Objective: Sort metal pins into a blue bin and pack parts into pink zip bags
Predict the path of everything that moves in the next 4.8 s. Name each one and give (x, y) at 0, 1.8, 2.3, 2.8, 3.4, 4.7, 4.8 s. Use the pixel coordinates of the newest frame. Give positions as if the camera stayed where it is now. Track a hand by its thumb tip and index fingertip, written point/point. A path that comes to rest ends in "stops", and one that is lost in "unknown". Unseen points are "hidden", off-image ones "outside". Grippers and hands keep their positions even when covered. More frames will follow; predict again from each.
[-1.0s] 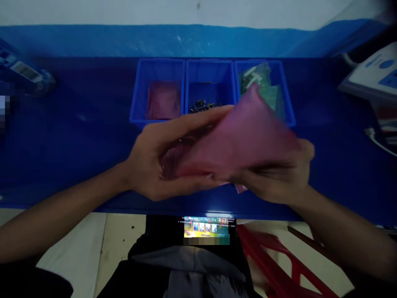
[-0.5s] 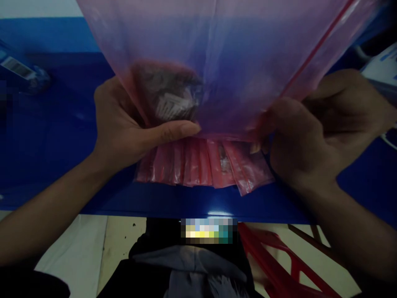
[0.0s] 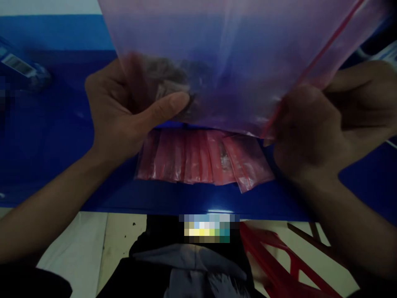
pink zip bag with parts: (230, 58) hidden (245, 64) (203, 97) (201, 91) (209, 131) (205, 127)

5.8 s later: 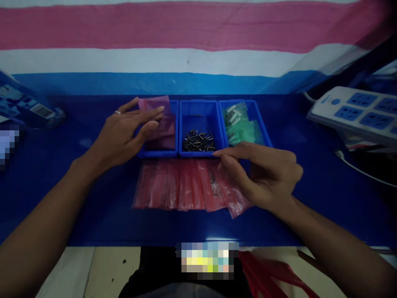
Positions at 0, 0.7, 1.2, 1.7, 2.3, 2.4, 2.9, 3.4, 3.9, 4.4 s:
pink zip bag with parts: (156, 116) (157, 120) (160, 134) (161, 132) (161, 129) (162, 129) (165, 129) stops
pink zip bag with parts: (236, 195) (236, 195) (236, 195) (236, 195) (236, 195) (236, 195) (236, 195) (236, 195) (232, 208) (227, 195)
pink zip bag with recycling mark: (212, 186) (212, 186) (212, 186) (212, 186) (212, 186) (212, 186) (212, 186) (212, 186) (214, 197) (223, 201)
left hand: (160, 133)/(160, 114) (158, 112)/(154, 93) (171, 129)/(168, 119) (167, 152)/(173, 117) (167, 142)/(169, 121) (168, 142)/(169, 122) (177, 148)/(181, 122) (179, 158)/(188, 135) (184, 160)/(193, 142) (184, 165)/(193, 159)
right hand: (222, 160)/(216, 158) (216, 166)/(209, 167) (215, 169)/(211, 169) (213, 172)/(207, 170) (211, 176)/(205, 173) (211, 176)/(206, 173) (198, 189)/(192, 175) (205, 181)/(194, 166) (216, 177)/(203, 170) (230, 172)/(218, 176)

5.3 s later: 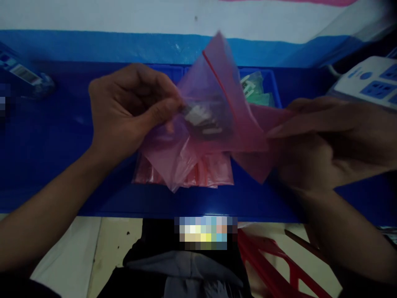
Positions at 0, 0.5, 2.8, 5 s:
pink zip bag with parts: (202, 120) (200, 135) (203, 98) (232, 83)
pink zip bag with recycling mark: (228, 164) (224, 161) (224, 155) (221, 154)
left hand: (184, 104)/(180, 95) (187, 110)/(187, 104) (139, 104)/(155, 110) unknown

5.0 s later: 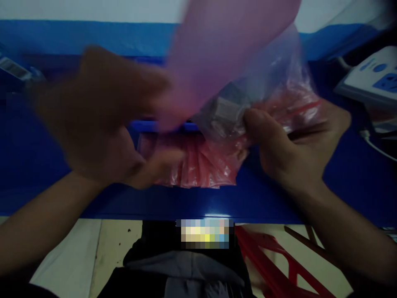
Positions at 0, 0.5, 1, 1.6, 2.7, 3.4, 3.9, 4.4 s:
pink zip bag with parts: (239, 74) (232, 104) (227, 129) (163, 63) (160, 91) (160, 87) (160, 87) hidden
pink zip bag with recycling mark: (226, 156) (223, 162) (219, 169) (229, 145) (219, 147) (230, 148) (217, 145) (219, 102)

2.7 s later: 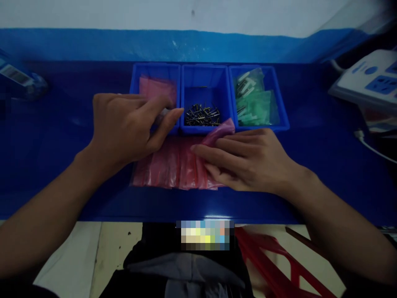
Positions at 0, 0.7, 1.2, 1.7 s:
pink zip bag with recycling mark: (216, 149) (226, 150) (213, 147) (214, 106)
left hand: (180, 115)/(165, 115) (184, 124)/(176, 106) (213, 192)/(250, 112) (191, 124)/(178, 42)
right hand: (206, 166)/(196, 150) (227, 150)/(211, 148) (223, 162)/(224, 153) (261, 110)/(259, 101)

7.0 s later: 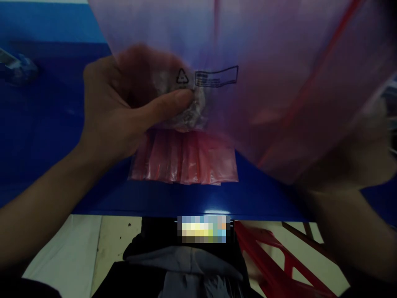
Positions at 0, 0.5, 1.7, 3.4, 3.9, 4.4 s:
pink zip bag with recycling mark: (236, 74) (187, 79) (196, 126) (160, 82) (161, 68) (161, 68)
pink zip bag with parts: (218, 162) (218, 162) (218, 162) (216, 157) (270, 100) hidden

